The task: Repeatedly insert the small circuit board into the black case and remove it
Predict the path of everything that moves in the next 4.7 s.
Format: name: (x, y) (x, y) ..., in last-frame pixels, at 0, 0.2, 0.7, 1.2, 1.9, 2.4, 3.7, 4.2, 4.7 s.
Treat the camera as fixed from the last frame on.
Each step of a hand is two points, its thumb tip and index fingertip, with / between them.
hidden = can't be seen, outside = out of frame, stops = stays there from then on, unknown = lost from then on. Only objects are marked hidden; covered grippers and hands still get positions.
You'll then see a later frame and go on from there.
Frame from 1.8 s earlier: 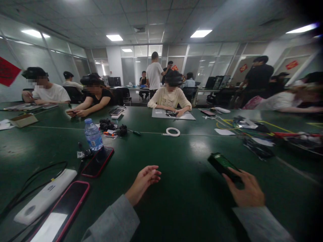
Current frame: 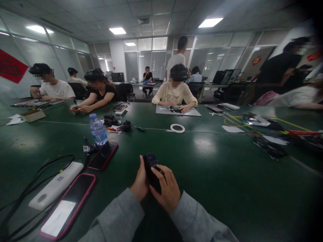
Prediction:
small green circuit board with screen: (152, 165) (151, 164) (149, 166) (147, 168) (147, 169) (147, 169) (144, 166) stops
black plastic case: (153, 171) (152, 170) (155, 170) (172, 162) (165, 166) stops
left hand: (142, 157)/(156, 162) (141, 156)/(155, 162) (141, 157)/(155, 158) (140, 154)/(151, 154) (140, 154)/(151, 154) (140, 154)/(152, 155) (138, 152)/(149, 152) stops
right hand: (154, 182)/(153, 168) (151, 184)/(155, 167) (158, 178)/(160, 162) (172, 166)/(176, 154) (166, 171)/(168, 160) (165, 173)/(167, 159) (164, 176)/(167, 158) (166, 172)/(173, 166) (166, 173)/(169, 158)

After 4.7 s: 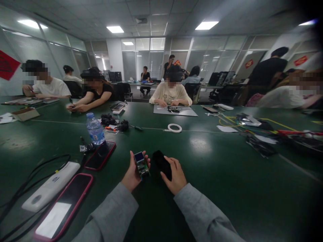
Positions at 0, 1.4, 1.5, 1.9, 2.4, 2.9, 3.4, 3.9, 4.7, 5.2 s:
black plastic case: (163, 165) (166, 164) (166, 164) (167, 164) (166, 164) (167, 164) (168, 163) (186, 153) (165, 163) (168, 160)
right hand: (164, 172)/(166, 157) (169, 169)/(171, 158) (168, 169)/(171, 158) (167, 169)/(171, 158) (167, 168)/(170, 158) (167, 168)/(173, 157) (168, 169)/(173, 158) (185, 159)/(194, 150) (168, 170)/(170, 157) (173, 161)/(170, 158)

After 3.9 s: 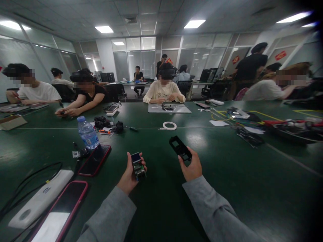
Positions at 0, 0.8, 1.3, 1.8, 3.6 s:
black plastic case: (181, 150) (160, 162) (164, 159) (171, 152) hidden
right hand: (180, 156)/(188, 147) (164, 169)/(165, 156) (168, 159)/(166, 156) (176, 155)/(171, 154) (206, 158)/(213, 149)

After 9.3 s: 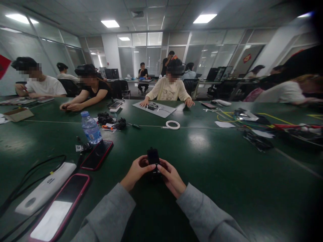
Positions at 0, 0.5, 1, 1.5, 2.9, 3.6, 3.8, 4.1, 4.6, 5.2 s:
small green circuit board with screen: (153, 162) (153, 162) (154, 162) (154, 160) hidden hidden hidden hidden hidden (139, 163)
black plastic case: (154, 165) (153, 164) (154, 164) (154, 163) (145, 164) (149, 168) (149, 169) (150, 169) (148, 167) (156, 158)
left hand: (153, 165)/(151, 156) (153, 164)/(151, 156) (153, 164)/(151, 156) (152, 163)/(151, 155) (139, 154)/(151, 155) (138, 155)/(154, 158) (138, 154)/(153, 156) (138, 154)/(154, 155) (135, 154)/(152, 155) (131, 151)/(144, 149)
right hand: (160, 165)/(157, 159) (159, 165)/(156, 157) (159, 165)/(157, 157) (159, 164)/(157, 158) (152, 169)/(154, 159) (148, 175)/(151, 162) (148, 175)/(151, 162) (149, 175)/(152, 162) (149, 174)/(151, 160) (163, 158)/(158, 155)

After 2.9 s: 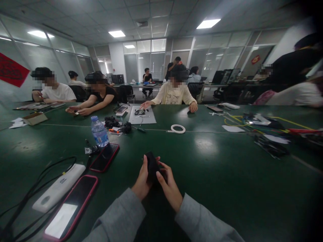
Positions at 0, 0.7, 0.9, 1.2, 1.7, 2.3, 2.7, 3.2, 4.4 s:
black plastic case: (152, 167) (155, 172) (156, 172) (156, 173) (155, 171) (162, 162) (166, 164) (163, 168) (167, 162)
left hand: (146, 158)/(157, 159) (145, 159)/(160, 162) (145, 158)/(159, 160) (145, 158)/(160, 159) (142, 157)/(158, 159) (138, 154)/(150, 153) (138, 154)/(150, 152) (139, 155)/(152, 154) (140, 155)/(154, 154)
right hand: (158, 173)/(160, 163) (155, 179)/(157, 166) (155, 179)/(157, 166) (155, 179)/(158, 166) (156, 178)/(158, 164) (169, 163)/(164, 159) (169, 162)/(162, 161) (168, 162)/(165, 155) (165, 165)/(170, 152)

